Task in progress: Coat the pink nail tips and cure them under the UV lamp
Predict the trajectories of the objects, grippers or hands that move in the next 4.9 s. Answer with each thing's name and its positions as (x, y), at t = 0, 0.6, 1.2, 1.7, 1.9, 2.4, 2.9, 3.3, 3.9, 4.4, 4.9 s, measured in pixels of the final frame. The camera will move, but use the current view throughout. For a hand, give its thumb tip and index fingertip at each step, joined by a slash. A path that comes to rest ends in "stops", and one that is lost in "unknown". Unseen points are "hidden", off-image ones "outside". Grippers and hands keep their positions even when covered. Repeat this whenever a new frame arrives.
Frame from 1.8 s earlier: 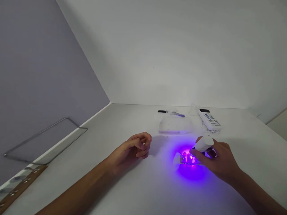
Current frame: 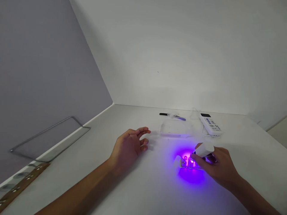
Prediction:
left hand: (140, 133)/(146, 130) (136, 130)/(145, 129) (134, 129)/(141, 129) (133, 129)/(143, 130) (133, 130)/(143, 130) (132, 129)/(141, 130) (133, 130)/(141, 131) (132, 129)/(136, 135) (133, 131)/(136, 134) (134, 130)/(141, 130) (134, 130)/(140, 132)

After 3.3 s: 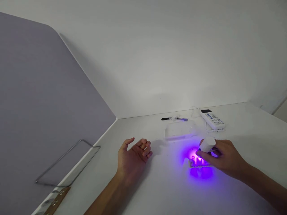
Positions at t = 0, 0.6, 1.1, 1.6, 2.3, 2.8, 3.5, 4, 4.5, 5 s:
left hand: (136, 139)/(141, 143) (138, 140)/(141, 143) (138, 139)/(145, 138) (138, 140)/(144, 140) (141, 139)/(143, 144) (140, 139)/(134, 153) (139, 138)/(134, 153) (140, 138)/(134, 154) (139, 139)/(135, 154) (141, 139)/(140, 150)

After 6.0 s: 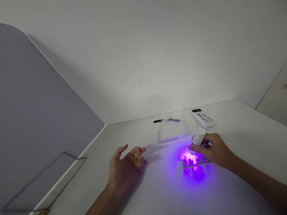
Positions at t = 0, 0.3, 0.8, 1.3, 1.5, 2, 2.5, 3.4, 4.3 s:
small white handheld UV lamp: (197, 140) (199, 136) (198, 140) (197, 144) (197, 143) (198, 142) (198, 144) (198, 145) (197, 146)
left hand: (130, 147)/(134, 151) (132, 147)/(136, 150) (131, 147)/(135, 150) (129, 144)/(141, 138) (127, 144)/(139, 138) (126, 144)/(140, 139) (124, 144)/(138, 139) (125, 145)/(140, 142) (125, 145)/(134, 145)
right hand: (189, 147)/(195, 151) (190, 143)/(191, 143) (191, 144)/(195, 151) (191, 147)/(196, 156) (191, 146)/(195, 154) (191, 145)/(196, 153) (191, 149)/(198, 157) (191, 148)/(198, 156) (190, 151)/(202, 158)

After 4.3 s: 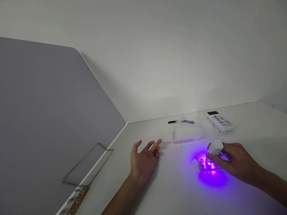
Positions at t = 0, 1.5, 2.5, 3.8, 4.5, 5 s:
small white handheld UV lamp: (214, 150) (217, 145) (217, 142) (212, 149) stops
left hand: (145, 141)/(151, 142) (145, 141)/(144, 153) (146, 141)/(143, 154) (146, 141)/(149, 151) (148, 143)/(148, 159) (148, 141)/(149, 157)
right hand: (206, 154)/(219, 163) (211, 148)/(217, 158) (213, 141)/(224, 152) (207, 151)/(212, 157) (207, 152)/(214, 158) (206, 153)/(217, 158)

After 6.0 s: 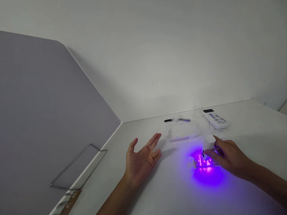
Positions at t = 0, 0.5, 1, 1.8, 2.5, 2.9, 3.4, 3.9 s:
left hand: (142, 139)/(156, 134) (151, 147)/(165, 146) (156, 149)/(167, 141) (155, 146)/(166, 140) (156, 143)/(162, 143) (155, 144)/(164, 140) (156, 143)/(162, 137) (168, 153)/(167, 139)

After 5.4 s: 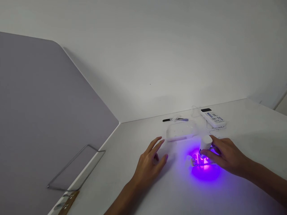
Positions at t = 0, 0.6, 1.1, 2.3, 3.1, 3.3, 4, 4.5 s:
left hand: (165, 154)/(166, 140) (164, 153)/(165, 142) (164, 153)/(166, 143) (164, 153)/(166, 143) (163, 153)/(165, 144) (163, 153)/(166, 144) (168, 161)/(171, 147) (169, 166)/(173, 147)

